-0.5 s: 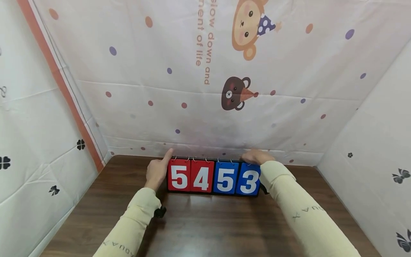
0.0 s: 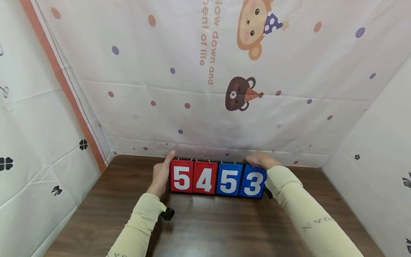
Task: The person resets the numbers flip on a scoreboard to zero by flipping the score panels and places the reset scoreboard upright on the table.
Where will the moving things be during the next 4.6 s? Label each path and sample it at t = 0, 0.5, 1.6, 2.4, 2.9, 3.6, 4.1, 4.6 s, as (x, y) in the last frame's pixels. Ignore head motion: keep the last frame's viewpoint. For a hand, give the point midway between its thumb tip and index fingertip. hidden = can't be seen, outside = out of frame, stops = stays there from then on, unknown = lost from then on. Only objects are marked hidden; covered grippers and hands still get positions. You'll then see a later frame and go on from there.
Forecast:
blue number card (2 on front, 3 on back): hidden hidden (247, 153) (250, 151) (252, 148) (260, 142) (265, 151) (269, 165)

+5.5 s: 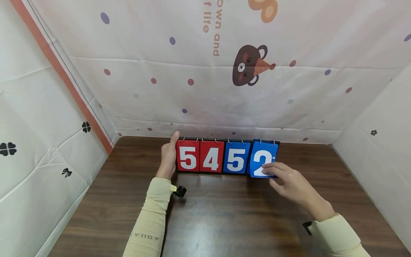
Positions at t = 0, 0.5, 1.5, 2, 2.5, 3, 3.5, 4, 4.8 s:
right hand: (269, 177) (267, 180) (265, 179) (264, 177) (263, 164) (262, 133) (253, 131) (252, 128) (254, 138)

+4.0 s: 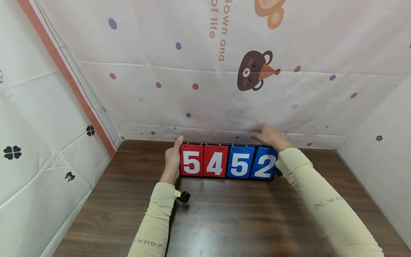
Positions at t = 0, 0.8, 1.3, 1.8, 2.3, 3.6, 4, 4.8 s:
blue number card (1 on front, 2 on back): hidden hidden hidden (258, 143) (257, 140) (255, 135) (261, 129) (274, 127)
right hand: (255, 132) (258, 142) unknown

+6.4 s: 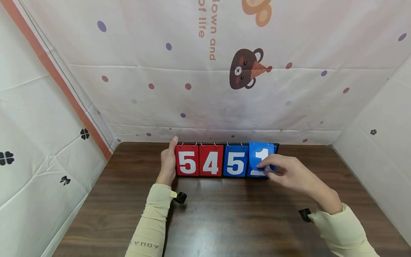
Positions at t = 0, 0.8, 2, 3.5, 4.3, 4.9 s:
right hand: (266, 173) (263, 181) (260, 181) (253, 143) (248, 130) (250, 139)

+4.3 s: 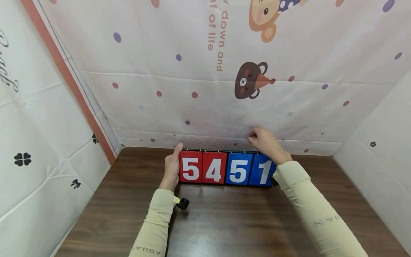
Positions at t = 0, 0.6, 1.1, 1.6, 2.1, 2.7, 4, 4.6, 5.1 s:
blue number card (0 on front, 1 on back): hidden hidden hidden (253, 146) (252, 143) (257, 136) (275, 139) (281, 156) (268, 169)
right hand: (251, 139) (252, 147) (253, 147) (259, 144) (260, 137) (266, 127) (285, 130) (289, 159) (277, 184)

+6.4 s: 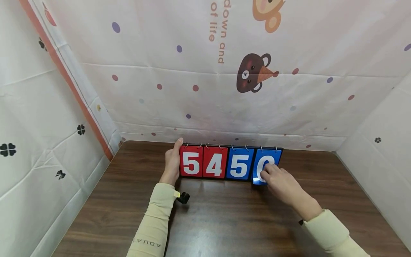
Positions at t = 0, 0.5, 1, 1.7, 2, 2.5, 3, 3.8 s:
right hand: (267, 183) (267, 185) (266, 183) (242, 149) (240, 138) (241, 145) (242, 147) (244, 138)

